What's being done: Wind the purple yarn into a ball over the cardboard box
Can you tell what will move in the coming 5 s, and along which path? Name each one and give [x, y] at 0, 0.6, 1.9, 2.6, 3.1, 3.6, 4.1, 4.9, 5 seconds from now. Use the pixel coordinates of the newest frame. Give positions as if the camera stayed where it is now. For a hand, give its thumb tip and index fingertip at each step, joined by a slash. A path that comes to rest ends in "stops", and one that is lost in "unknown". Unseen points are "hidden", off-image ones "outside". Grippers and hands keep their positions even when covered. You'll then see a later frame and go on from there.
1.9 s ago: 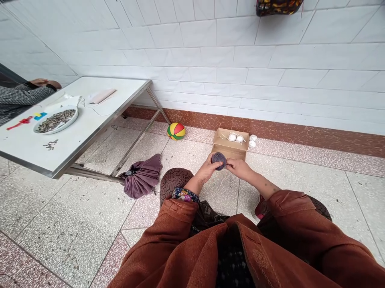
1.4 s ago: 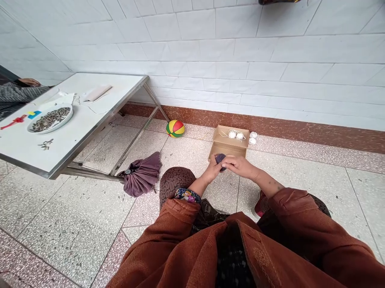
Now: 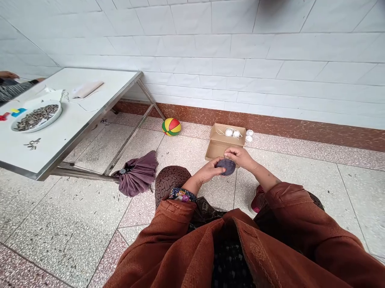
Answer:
purple yarn ball: [226, 166] [215, 158] [223, 163] [220, 162] [221, 151] [217, 130] [230, 132] [231, 140] [229, 135]
left hand: [226, 170]/[227, 162] [217, 160]/[214, 153] [220, 163]/[221, 155] [215, 158]/[219, 152] [222, 148]/[223, 143] [220, 127]/[219, 126] [225, 127]/[230, 126] [230, 135]/[233, 136] [226, 130]/[230, 130]
right hand: [224, 154]/[225, 157] [221, 167]/[220, 170] [223, 156]/[223, 160] [223, 153]/[222, 157] [221, 143]/[221, 146] [222, 138]/[221, 142] [234, 135]/[232, 138] [234, 134]/[233, 138] [233, 137]/[232, 141]

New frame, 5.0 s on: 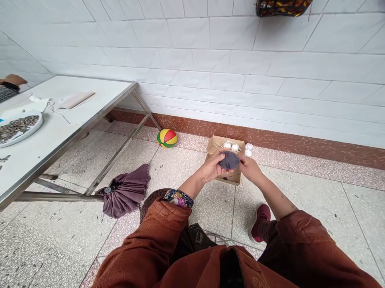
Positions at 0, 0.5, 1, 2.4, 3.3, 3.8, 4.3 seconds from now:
purple yarn ball: [229, 160] [225, 160] [228, 161] [222, 160] [218, 157] [231, 171] [219, 159]
left hand: [226, 155]/[230, 153] [229, 160]/[227, 156] [225, 155]/[230, 152] [227, 164]/[224, 155] [222, 160]/[219, 152] [228, 172]/[234, 155] [223, 164]/[221, 154]
right hand: [233, 160]/[232, 164] [231, 163]/[230, 167] [236, 156]/[235, 161] [228, 168]/[226, 171] [228, 170]/[226, 171] [233, 160]/[230, 163] [228, 169]/[226, 171]

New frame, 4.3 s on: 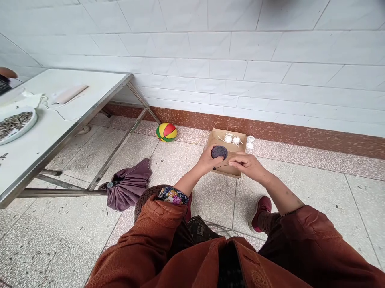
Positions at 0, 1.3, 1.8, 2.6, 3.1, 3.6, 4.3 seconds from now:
purple yarn ball: [219, 153] [228, 158] [219, 156] [223, 156] [226, 157] [221, 158] [221, 153]
left hand: [223, 158]/[221, 147] [222, 156]/[231, 149] [224, 161]/[222, 151] unknown

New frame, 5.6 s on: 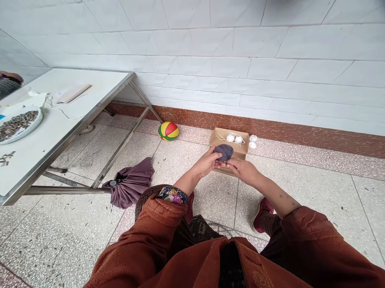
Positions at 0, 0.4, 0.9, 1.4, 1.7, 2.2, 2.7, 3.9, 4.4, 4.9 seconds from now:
purple yarn ball: [224, 153] [227, 166] [224, 152] [225, 164] [227, 166] [220, 161] [221, 170] [222, 168] [219, 155] [217, 154]
left hand: [223, 156]/[225, 148] [226, 167]/[231, 154] [220, 155]/[225, 145] [225, 166]/[229, 158] [226, 168]/[231, 159] [215, 158]/[222, 154] [224, 168]/[222, 162] [222, 174]/[225, 153] [218, 159]/[221, 148] unknown
right hand: [227, 165]/[224, 166] [230, 157]/[230, 160] [228, 164]/[225, 165] [228, 157]/[227, 160] [228, 154]/[228, 158] [226, 162]/[222, 163] [221, 166]/[223, 169] [221, 158]/[223, 160] [224, 158]/[224, 160] [223, 159]/[226, 162]

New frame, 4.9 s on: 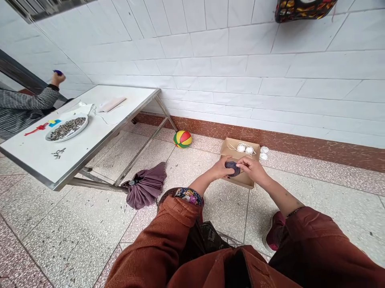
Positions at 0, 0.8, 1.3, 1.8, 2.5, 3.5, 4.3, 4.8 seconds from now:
purple yarn ball: [231, 158] [227, 157] [233, 174] [233, 163] [233, 148] [232, 164] [239, 161] [230, 153]
right hand: [236, 164]/[238, 167] [233, 168]/[232, 171] [238, 161]/[238, 165] [236, 170]/[236, 173] [240, 160]/[239, 164] [239, 153]/[240, 156] [243, 153]/[243, 159] [239, 157]/[237, 159]

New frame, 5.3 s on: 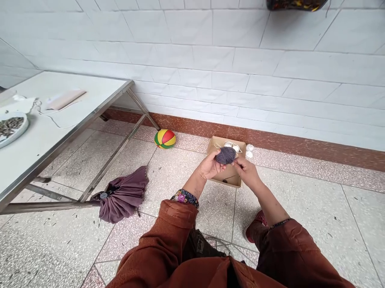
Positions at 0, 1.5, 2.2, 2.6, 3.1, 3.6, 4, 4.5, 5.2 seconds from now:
purple yarn ball: [226, 155] [233, 163] [230, 168] [221, 160] [230, 158] [227, 157] [234, 173] [225, 164] [229, 169]
left hand: [222, 150]/[229, 151] [228, 162]/[236, 153] [225, 164]/[233, 155] [224, 161]/[225, 154] [227, 158]/[232, 151] [228, 164]/[230, 149] [231, 178]/[238, 157] [226, 171]/[230, 155] [228, 177]/[235, 155]

